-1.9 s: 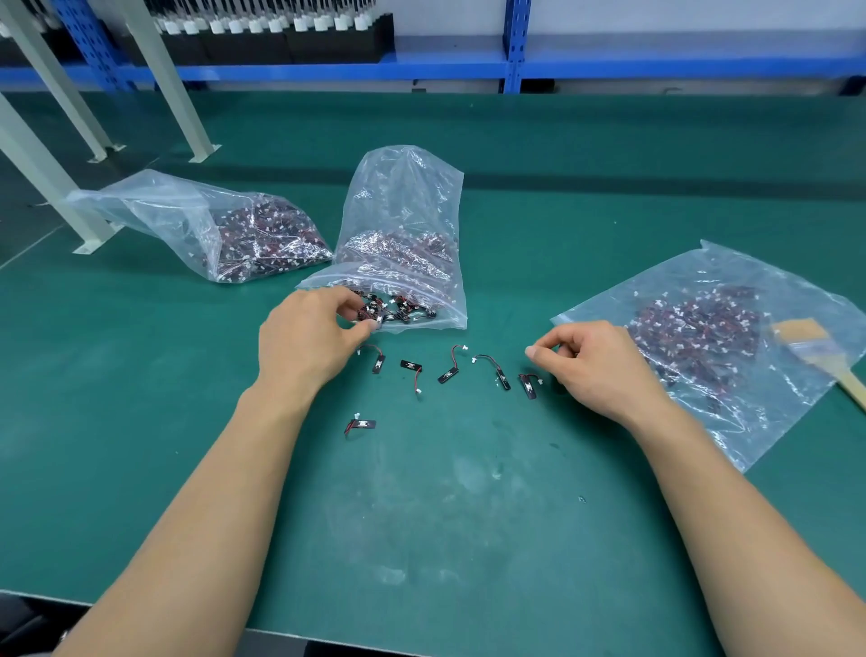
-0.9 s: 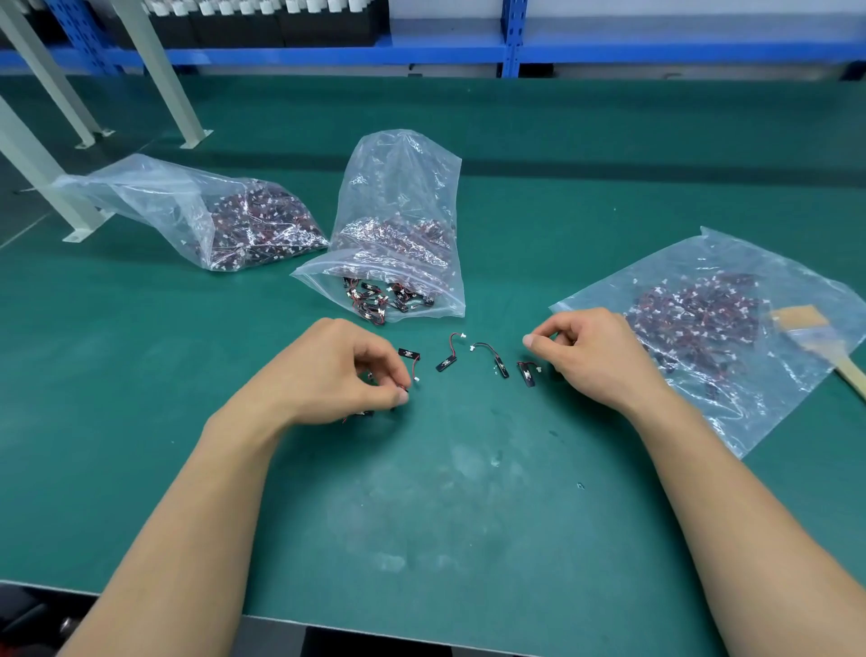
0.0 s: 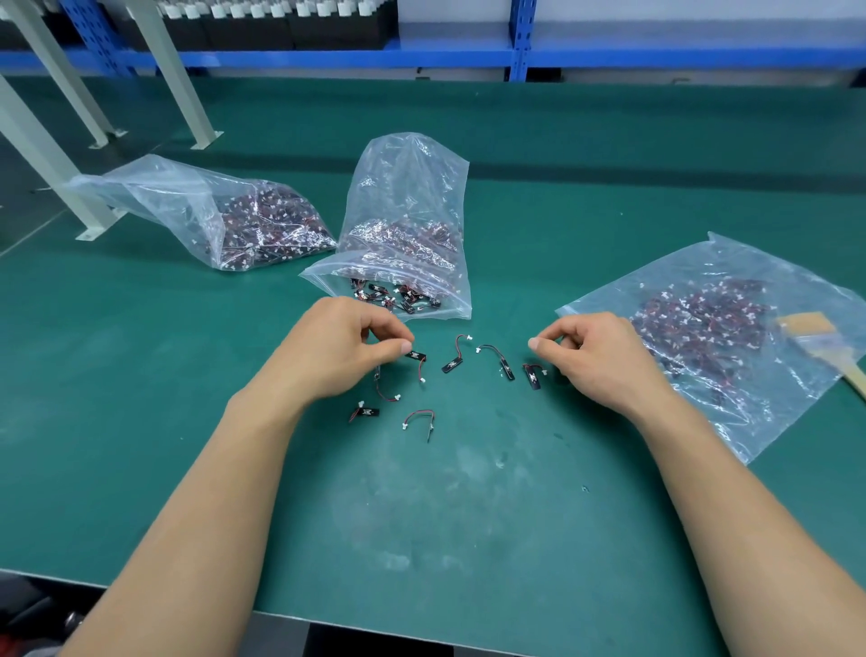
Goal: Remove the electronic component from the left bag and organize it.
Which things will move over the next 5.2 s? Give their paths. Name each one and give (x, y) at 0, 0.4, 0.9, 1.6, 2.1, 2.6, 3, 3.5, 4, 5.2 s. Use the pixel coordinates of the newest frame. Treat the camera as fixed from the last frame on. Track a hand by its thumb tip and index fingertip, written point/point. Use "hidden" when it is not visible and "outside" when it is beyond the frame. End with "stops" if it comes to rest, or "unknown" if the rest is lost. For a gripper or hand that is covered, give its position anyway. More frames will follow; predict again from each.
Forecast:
small black wired component: hidden (386, 311) (376, 381) (473, 411) (466, 422) stops
small black wired component: hidden hidden hidden hidden hidden hidden hidden hidden (419, 314) (505, 423)
left hand: (409, 346)/(410, 346) (381, 310)/(380, 313) (382, 373)/(372, 365) (470, 407)/(452, 409) (399, 314)/(395, 310) (383, 313)/(394, 294) (385, 314)/(401, 301) (396, 301)/(399, 301) (422, 292)/(429, 287) (446, 314)/(454, 295)
right hand: (533, 338)/(540, 356) (533, 338)/(541, 357) (533, 338)/(541, 358) (533, 339)/(541, 358) (533, 339)/(541, 358) (533, 338)/(542, 357) (533, 337)/(540, 355) (533, 337)/(540, 355) (518, 325)/(522, 338) (497, 397)/(499, 377)

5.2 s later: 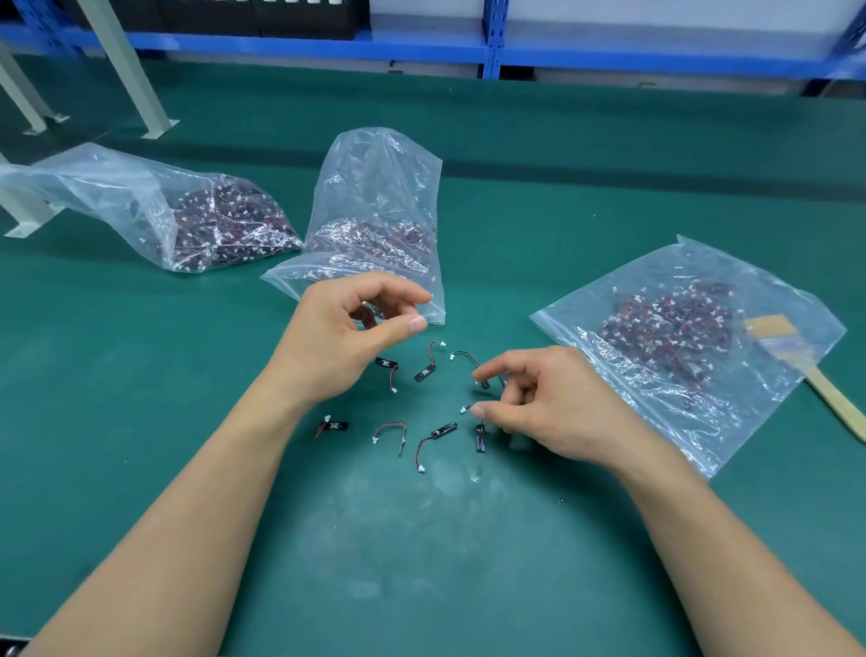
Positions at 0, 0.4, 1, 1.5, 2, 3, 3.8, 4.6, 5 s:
small black wired component: (372, 314) (415, 351) (471, 363) (522, 440) (515, 436) stops
left hand: (419, 322)/(427, 302) (437, 337)/(441, 310) (439, 333)/(443, 319) (366, 293)/(370, 299) (359, 300)/(361, 309) (354, 299)/(354, 313) (358, 303)/(357, 317) stops
right hand: (472, 407)/(474, 386) (462, 381)/(467, 372) (468, 370)/(479, 388) (498, 413)/(532, 443) (518, 357)/(549, 390) (539, 334)/(550, 368) stops

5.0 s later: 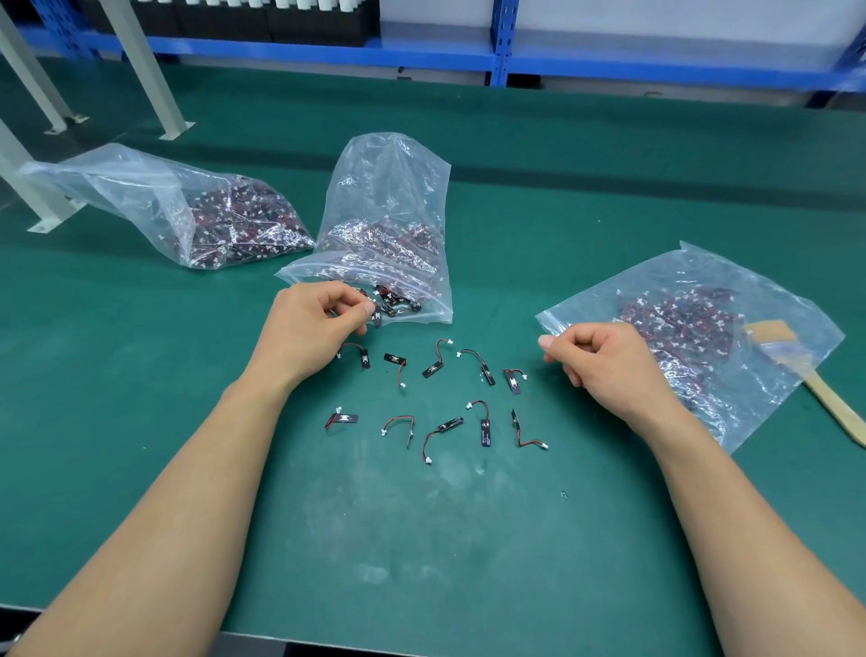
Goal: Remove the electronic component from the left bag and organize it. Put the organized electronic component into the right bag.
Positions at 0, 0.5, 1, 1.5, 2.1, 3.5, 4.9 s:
left hand: (370, 301)/(370, 316) (367, 305)/(371, 313) (397, 370)/(401, 330) (545, 447)/(521, 341) (527, 461)/(526, 357) (589, 331)/(578, 348) (493, 431)/(501, 377)
right hand: (542, 335)/(553, 366) (540, 337)/(552, 367) (546, 330)/(558, 360) (555, 326)/(569, 355) (575, 377)/(592, 343) (606, 307)/(602, 322) (611, 297)/(607, 311)

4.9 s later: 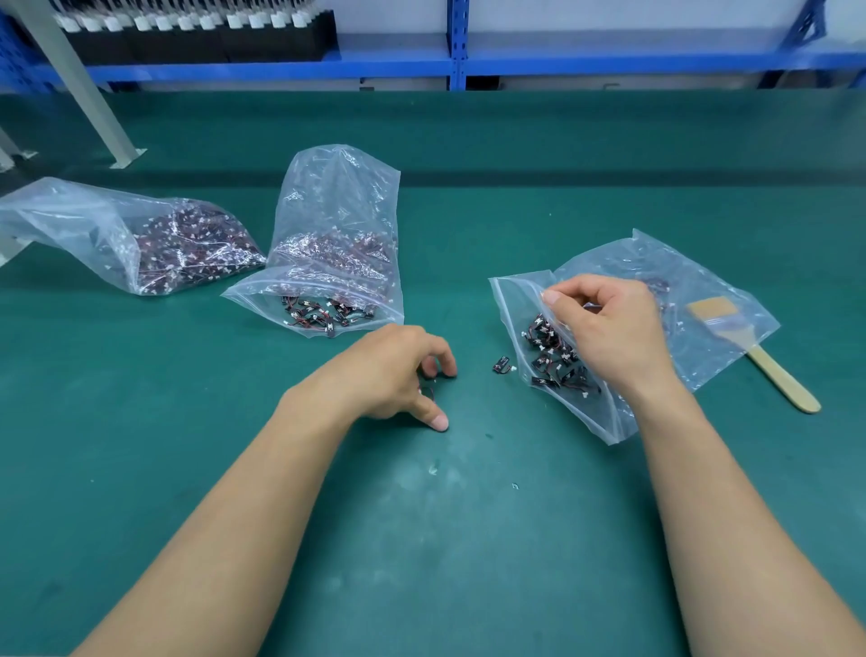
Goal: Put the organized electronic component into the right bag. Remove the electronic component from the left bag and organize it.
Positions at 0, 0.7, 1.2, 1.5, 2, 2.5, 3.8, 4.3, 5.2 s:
small black wired component: hidden hidden hidden hidden hidden hidden hidden (372, 351) (387, 337)
left hand: (446, 431)/(452, 378) (513, 376)/(513, 373) (537, 353)/(542, 330) (562, 376)/(546, 374) (554, 377)/(587, 356) (464, 368)/(454, 371) (309, 318)/(314, 310) (356, 350)/(362, 347) (339, 347)/(343, 344)
right hand: (548, 290)/(544, 303) (544, 293)/(541, 305) (548, 290)/(544, 305) (548, 290)/(546, 304) (548, 295)/(543, 309) (488, 353)/(511, 330) (412, 353)/(415, 359) (383, 356)/(393, 342) (417, 354)/(401, 347)

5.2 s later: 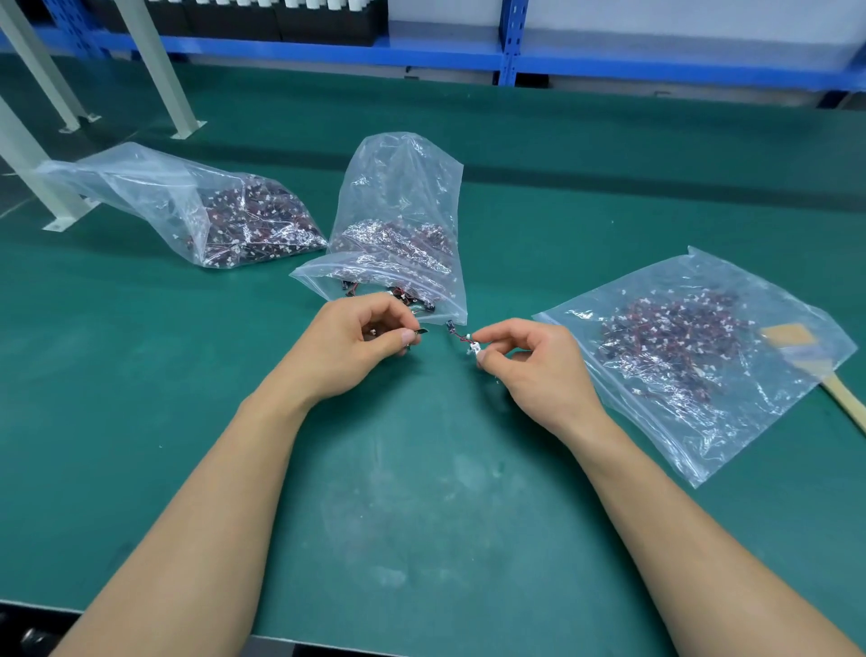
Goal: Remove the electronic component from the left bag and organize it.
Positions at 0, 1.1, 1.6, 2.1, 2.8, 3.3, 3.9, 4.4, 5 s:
small black wired component: (456, 332) (453, 359) (450, 360) (442, 366) (446, 352) (441, 350) (435, 384) stops
small black wired component: (475, 348) (467, 379) (468, 379) (461, 379) (469, 366) (464, 376) (473, 361) (485, 375) (483, 377)
small black wired component: (413, 333) (393, 374) (380, 364) hidden hidden hidden hidden (383, 358) (413, 354)
small black wired component: hidden (372, 382) (362, 364) hidden hidden hidden hidden hidden hidden
left hand: (406, 338)/(412, 335) (393, 370)/(392, 361) (372, 339)/(375, 343) (424, 364)/(454, 339) (438, 350)/(447, 338) (432, 346)/(442, 335) (396, 349)/(430, 331) (378, 359)/(390, 348) (415, 368)/(406, 365)
right hand: (484, 352)/(471, 343) (470, 389)/(465, 381) (472, 389)/(467, 383) (463, 380)/(461, 377) (475, 368)/(465, 363) (472, 376)/(461, 361) (468, 371)/(470, 363) (487, 346)/(486, 360) (483, 347)/(481, 360)

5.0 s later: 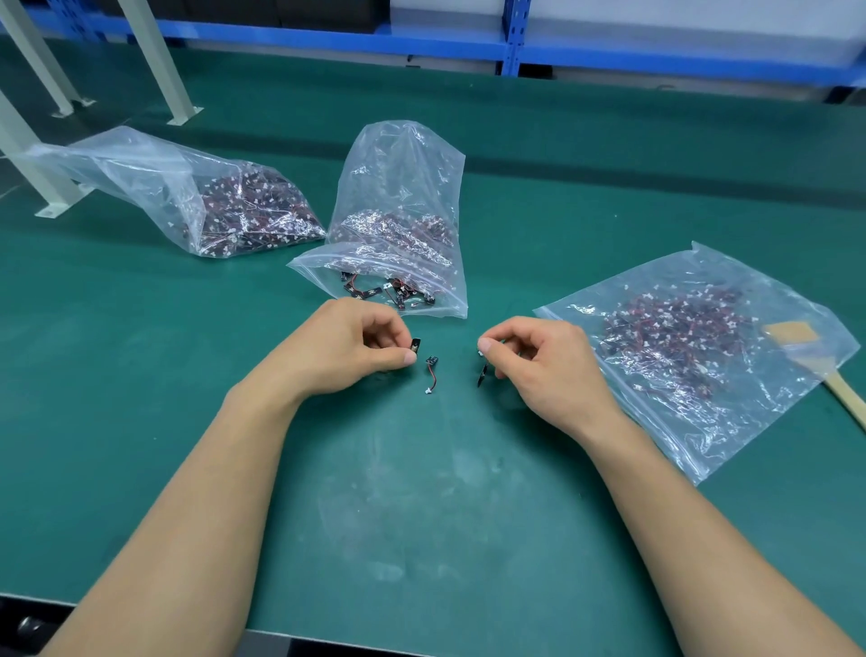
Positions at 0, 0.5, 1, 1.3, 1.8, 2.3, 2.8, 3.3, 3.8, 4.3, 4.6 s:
small black wired component: (413, 347) (412, 363) (423, 365) (415, 368) (418, 366) (420, 374) (422, 374) (432, 363) (426, 374) (428, 372) (422, 380)
left hand: (414, 361)/(405, 358) (401, 340)/(391, 338) (403, 349)/(392, 351) (395, 341)/(383, 344) (392, 341)/(377, 347) (398, 348)/(381, 349) (397, 348)/(386, 350) (435, 362)/(439, 349) (424, 360)/(422, 359) (420, 369)/(437, 363) (424, 373)/(436, 371)
right hand: (483, 341)/(482, 354) (484, 341)/(483, 354) (425, 376)/(427, 353) (407, 400)/(409, 363) (404, 401)/(407, 346) (408, 388)/(412, 366) (422, 381)/(426, 362) (482, 368)/(481, 349) (501, 370)/(485, 355) (477, 366)/(477, 357) (480, 364)/(478, 366)

